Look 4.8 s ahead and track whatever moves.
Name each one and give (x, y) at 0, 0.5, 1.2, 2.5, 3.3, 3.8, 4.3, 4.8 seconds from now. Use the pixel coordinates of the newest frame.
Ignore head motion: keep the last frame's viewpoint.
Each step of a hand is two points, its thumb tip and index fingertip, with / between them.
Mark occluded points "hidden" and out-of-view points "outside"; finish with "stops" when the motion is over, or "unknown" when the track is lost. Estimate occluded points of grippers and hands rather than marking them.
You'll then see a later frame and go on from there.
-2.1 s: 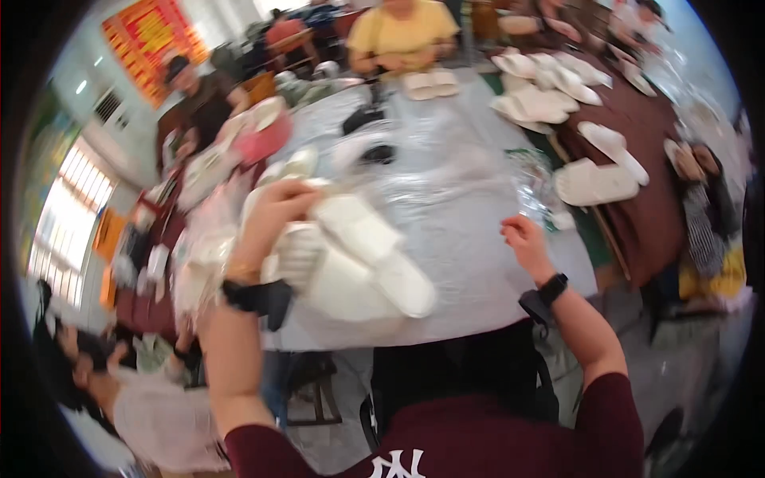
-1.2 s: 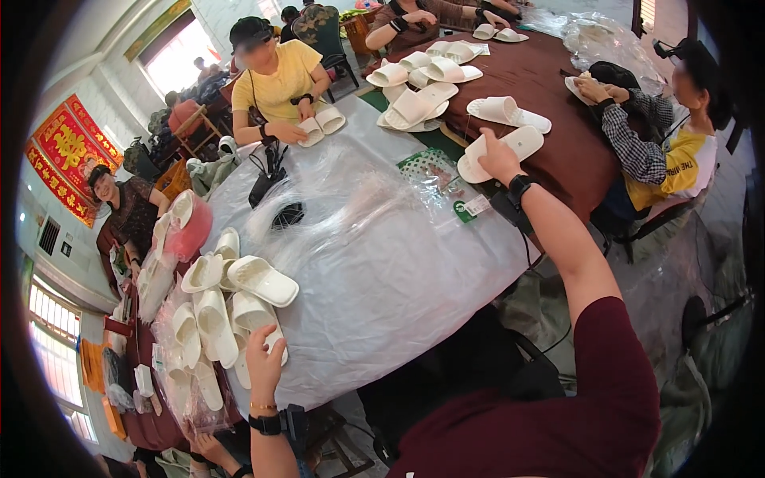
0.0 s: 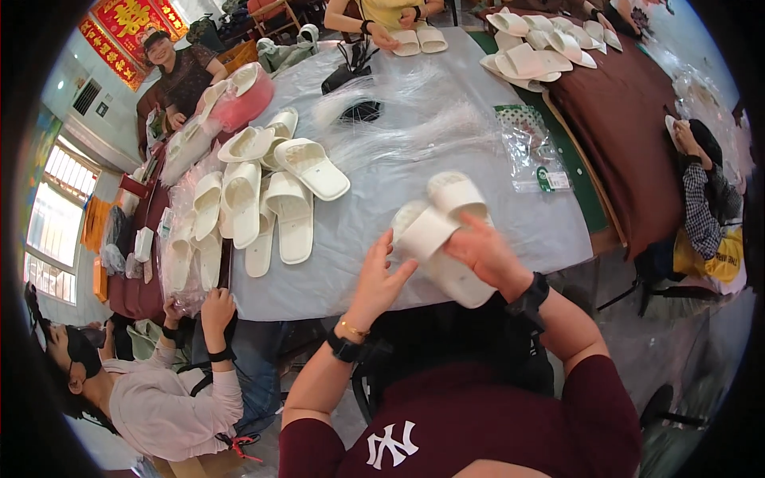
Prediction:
white slipper: (440, 253) (418, 279) (405, 260) stops
white slipper: (464, 210) (449, 237) (449, 244) stops
thin clear plastic tie: hidden hidden hidden hidden hidden hidden (426, 234) (434, 335)
left hand: (412, 265)/(392, 234) (406, 267)/(394, 237) (397, 220)/(374, 193) (404, 187)/(386, 158) unknown
right hand: (470, 241)/(461, 216) (469, 215)/(462, 192) (474, 176)/(468, 160) (467, 154)/(465, 152) (530, 132)/(529, 130) (584, 142)/(584, 144) (477, 253)/(475, 253) (467, 286)/(464, 283)

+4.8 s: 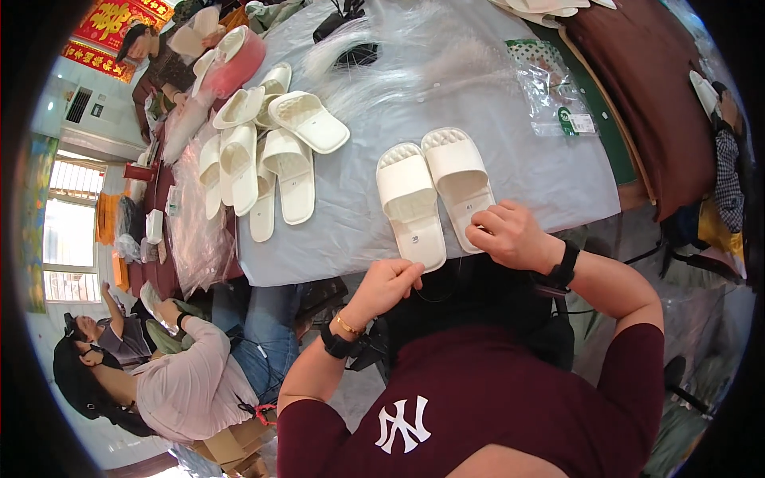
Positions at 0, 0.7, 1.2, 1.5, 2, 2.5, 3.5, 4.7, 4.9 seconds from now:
thin clear plastic tie: (447, 292) (432, 195) hidden hidden hidden (424, 134) (422, 137) (427, 137) (429, 138)
left hand: (419, 263)/(417, 284) (403, 211)/(391, 229) (364, 168)/(364, 186) (383, 161)/(379, 167) (393, 133)/(393, 134) (417, 136)/(417, 136) (418, 138)/(419, 139) (422, 139)/(421, 141) (426, 142)/(424, 139)
right hand: (482, 237)/(479, 233) (475, 189)/(470, 183) (473, 127)/(476, 127) (472, 122)/(479, 123) (466, 104)/(465, 107) (434, 130)/(428, 125) (427, 137)/(427, 133) (431, 135)/(430, 133) (433, 134)/(434, 136)

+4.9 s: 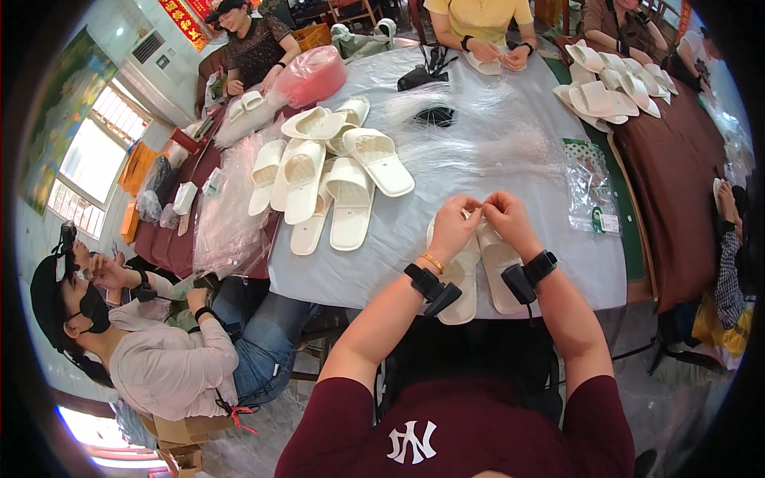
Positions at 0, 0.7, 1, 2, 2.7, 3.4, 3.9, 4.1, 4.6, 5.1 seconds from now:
white slipper: (459, 269) (459, 269) (450, 270) (445, 259) (357, 204) (350, 201) stops
white slipper: (502, 264) (502, 264) (499, 267) (417, 221) (322, 217) (310, 222) stops
white slipper: hidden hidden hidden hidden hidden hidden (658, 177) (627, 200) (627, 200) (630, 194)
white slipper: hidden hidden hidden hidden hidden hidden (680, 169) (673, 172) (655, 168) (652, 178)
left hand: (478, 211)/(476, 208) (480, 216)/(476, 214) (482, 217)/(476, 212) (430, 240)/(426, 239) (365, 170)/(353, 150) (428, 222)/(422, 206) (424, 224)/(420, 208) (423, 225)/(420, 211) (422, 225)/(420, 212) (439, 222)/(437, 212)
right hand: (485, 206)/(484, 208) (484, 210)/(483, 212) (488, 206)/(487, 207) (519, 225)/(514, 223) (524, 228)/(520, 228) (540, 223)/(534, 222) (662, 210)/(667, 202) (662, 199)/(676, 187) (644, 193)/(650, 175) (651, 191)/(649, 177)

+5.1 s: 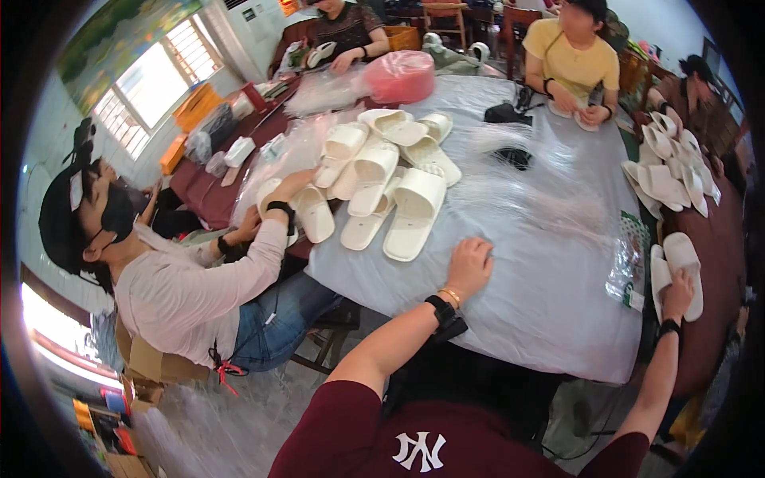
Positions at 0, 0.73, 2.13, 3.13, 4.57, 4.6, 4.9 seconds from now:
white slipper: (661, 282) (529, 300) (514, 284) stops
white slipper: (684, 272) (576, 288) (564, 299) stops
clear plastic bag with green print: (629, 258) (629, 258) (629, 262) (634, 268) (643, 278) stops
left hand: (489, 258)/(490, 248) (520, 286)/(506, 263) (584, 298)/(591, 283) (609, 301)/(605, 296) (617, 291)/(625, 283) (618, 292)/(626, 285) (613, 316)/(615, 312)
right hand: (679, 285)/(681, 271) (557, 306)/(562, 289) (619, 307)/(616, 304) (615, 312)/(621, 304) (619, 309)/(620, 309) (623, 310)/(624, 309) (660, 354)/(661, 342)

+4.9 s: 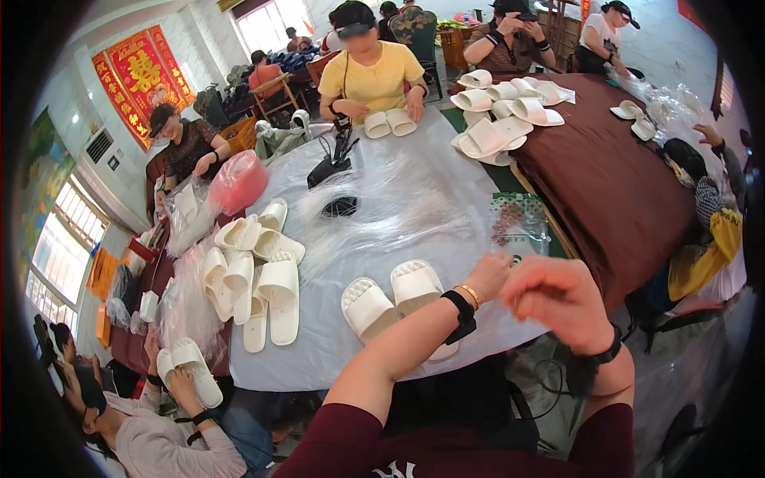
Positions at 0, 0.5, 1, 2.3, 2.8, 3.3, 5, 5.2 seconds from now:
white slipper: (373, 315) (373, 315) (383, 323) (381, 335) stops
white slipper: (422, 301) (422, 301) (422, 301) (422, 316) (425, 319) stops
left hand: (513, 279)/(514, 274) (510, 272)/(517, 261) (425, 334)/(413, 299) (373, 339)/(365, 313) (378, 335)/(367, 308) (378, 335)/(358, 312) unknown
right hand: (522, 309)/(513, 299) outside (488, 305)/(484, 288) (444, 305)/(452, 306) (458, 312)/(461, 311) (417, 219)/(419, 215) (421, 198)/(421, 196) (414, 207)/(412, 204)

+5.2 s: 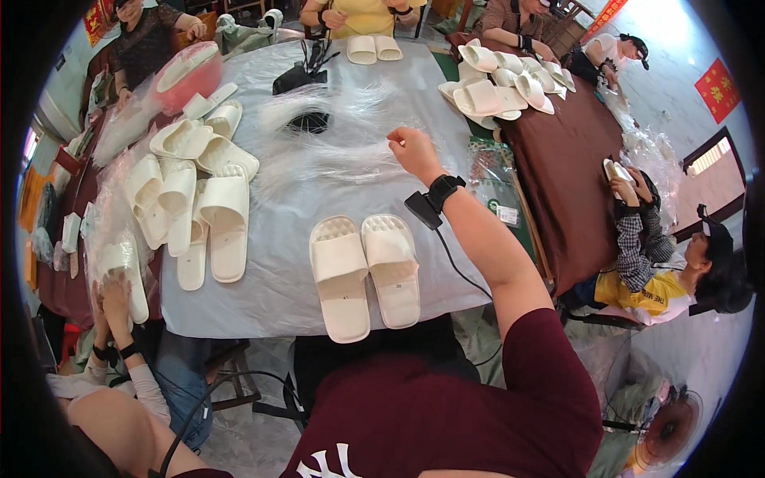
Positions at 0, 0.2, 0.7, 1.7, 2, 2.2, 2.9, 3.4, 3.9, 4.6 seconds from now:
thin clear plastic tie: hidden hidden hidden (367, 340) (369, 366) (362, 354) (356, 281) (349, 261) (343, 260) (346, 255)
right hand: (392, 142)/(389, 137) (362, 136)/(355, 132) (349, 143)/(338, 132) (416, 321)/(402, 305) (413, 360)/(399, 350) (409, 350)/(397, 340) (394, 296)/(385, 285) (394, 293)/(384, 279) (386, 289)/(380, 277) (387, 290)/(380, 278)

